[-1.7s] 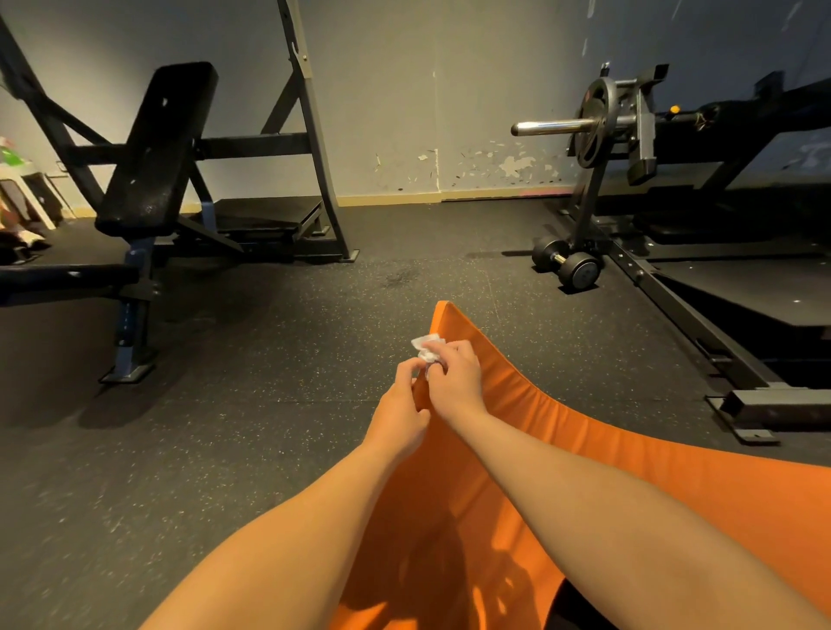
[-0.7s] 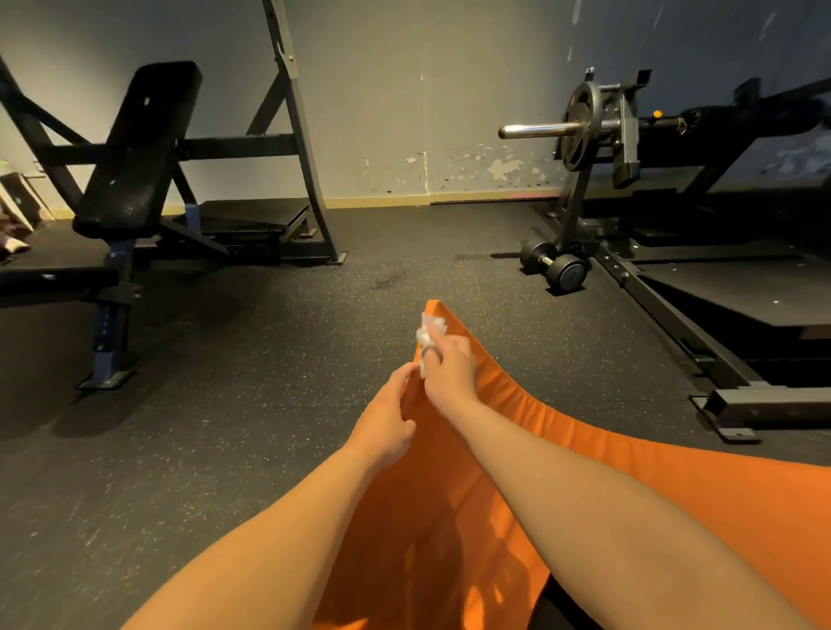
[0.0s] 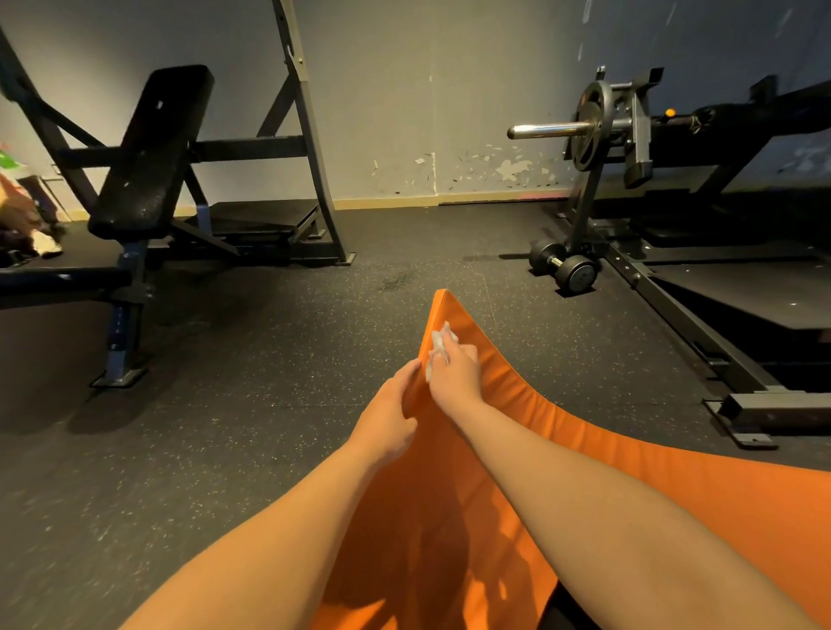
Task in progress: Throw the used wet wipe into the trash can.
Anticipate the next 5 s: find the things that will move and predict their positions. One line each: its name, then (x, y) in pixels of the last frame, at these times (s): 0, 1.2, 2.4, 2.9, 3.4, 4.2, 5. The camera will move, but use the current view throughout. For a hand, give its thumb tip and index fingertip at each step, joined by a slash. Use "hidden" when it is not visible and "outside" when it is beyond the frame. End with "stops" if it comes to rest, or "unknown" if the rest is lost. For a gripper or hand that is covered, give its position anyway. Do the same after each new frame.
white wet wipe: (440, 343) (439, 369) (445, 375) (429, 354) (436, 366) stops
orange exercise mat: (545, 487) (547, 488) (546, 490) (539, 492) (543, 499) (540, 501) (547, 515)
left hand: (407, 424)/(421, 362) (409, 420)/(416, 368) (402, 420)/(416, 368) (408, 418)/(413, 367) (408, 418)/(413, 376) (404, 420)/(420, 375) (407, 428)/(415, 387)
right hand: (440, 355)/(444, 330) (434, 371)/(439, 353) (435, 388)/(444, 369) (430, 369)/(421, 337) (432, 381)/(430, 354) (425, 375)/(420, 356) (426, 378)/(423, 356)

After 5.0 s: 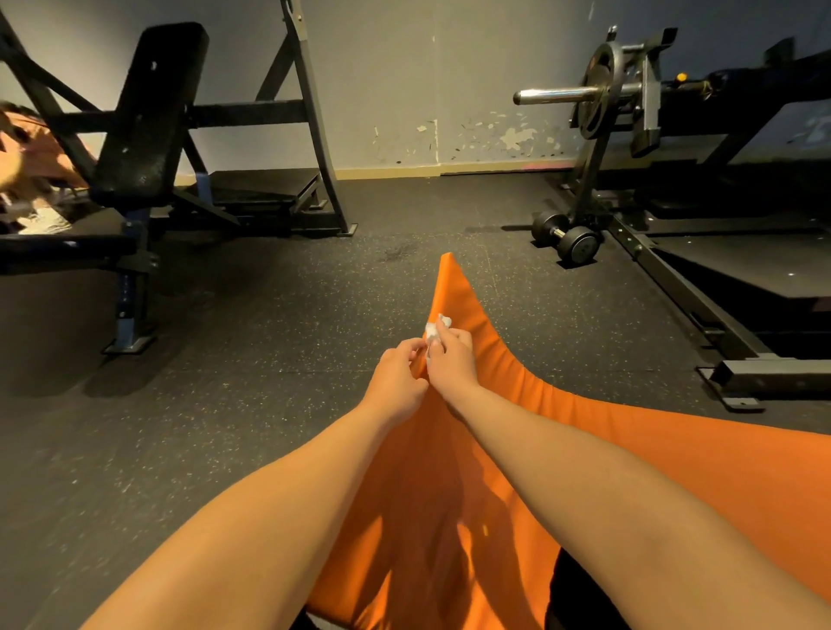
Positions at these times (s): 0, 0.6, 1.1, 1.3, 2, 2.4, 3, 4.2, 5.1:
white wet wipe: (438, 329) (413, 364) (419, 353) (436, 374) (427, 352) (425, 362) (435, 383) (400, 391) (386, 423)
orange exercise mat: (545, 461) (541, 472) (537, 470) (538, 476) (552, 484) (552, 493) (566, 504) (526, 499) (524, 513)
left hand: (416, 384)/(423, 347) (413, 381)/(419, 348) (412, 381)/(419, 348) (401, 397)/(414, 352) (410, 393)/(410, 361) (394, 422)/(414, 372) (404, 407)/(414, 365) (387, 442)/(389, 409) (373, 464)/(381, 427)
right hand: (433, 339)/(430, 319) (422, 378)/(416, 349) (424, 371)/(415, 341) (427, 390)/(436, 362) (418, 369)/(421, 342) (410, 381)/(416, 349) (421, 402)/(430, 366) (393, 420)/(384, 391) (377, 450)/(377, 410)

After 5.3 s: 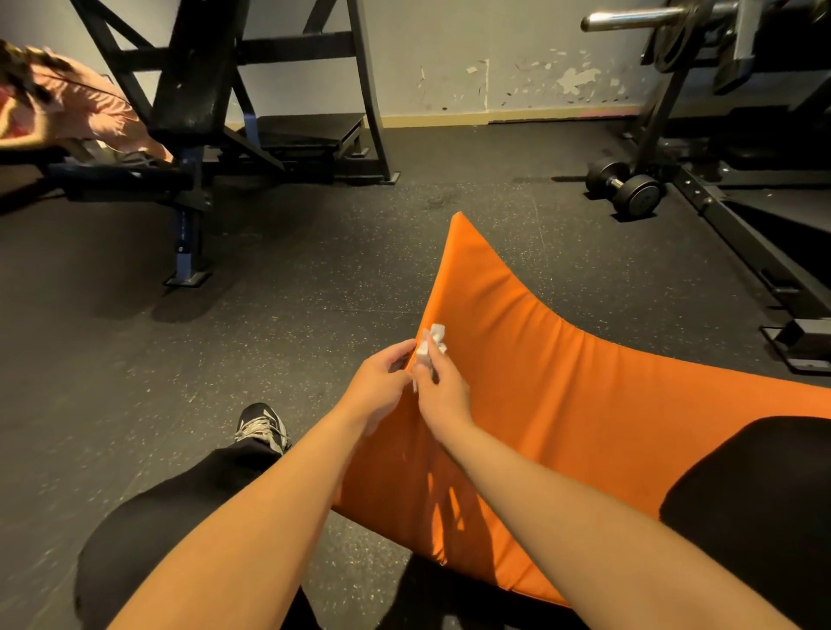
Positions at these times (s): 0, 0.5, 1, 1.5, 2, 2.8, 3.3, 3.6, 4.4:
white wet wipe: (431, 342) (432, 351) (429, 337) (427, 344) (424, 349) (367, 349) (355, 368) (370, 348) (374, 389)
orange exercise mat: (565, 429) (563, 434) (561, 435) (558, 441) (557, 443) (534, 407) (521, 405) (528, 417) (540, 434)
left hand: (409, 379)/(419, 345) (416, 377)/(423, 355) (409, 381)/(418, 353) (394, 404)/(412, 363) (392, 404)/(405, 370) (349, 386)/(356, 353) (351, 395)/(353, 364) (345, 408)/(365, 368) (354, 429)/(366, 389)
right hand: (421, 367)/(424, 333) (419, 373)/(424, 339) (414, 360)/(418, 331) (417, 365)/(422, 337) (410, 368)/(410, 355) (355, 374)/(357, 349) (349, 396)/(339, 377) (361, 371)/(361, 349) (371, 409)/(364, 391)

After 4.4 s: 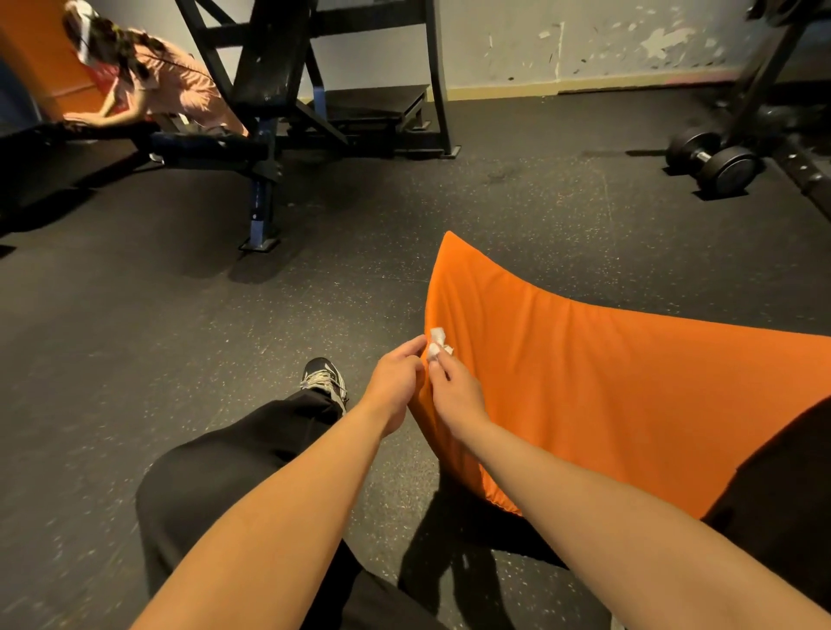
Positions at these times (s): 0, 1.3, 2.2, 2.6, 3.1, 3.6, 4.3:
white wet wipe: (438, 343) (437, 361) (441, 359) (447, 387) (454, 382) (500, 362) (533, 344)
orange exercise mat: (604, 396) (607, 400) (617, 402) (612, 403) (617, 403) (650, 406) (650, 406)
left hand: (420, 376)/(431, 342) (417, 366)/(427, 344) (416, 361)/(421, 343) (417, 364)/(415, 341) (416, 375)/(421, 342) (491, 376)/(493, 356) (529, 357)/(535, 354)
right hand: (435, 360)/(427, 345) (433, 371)/(423, 382) (435, 368)/(427, 360) (442, 393)/(437, 381) (449, 385)/(444, 375) (503, 364)/(494, 353) (544, 355)/(537, 346)

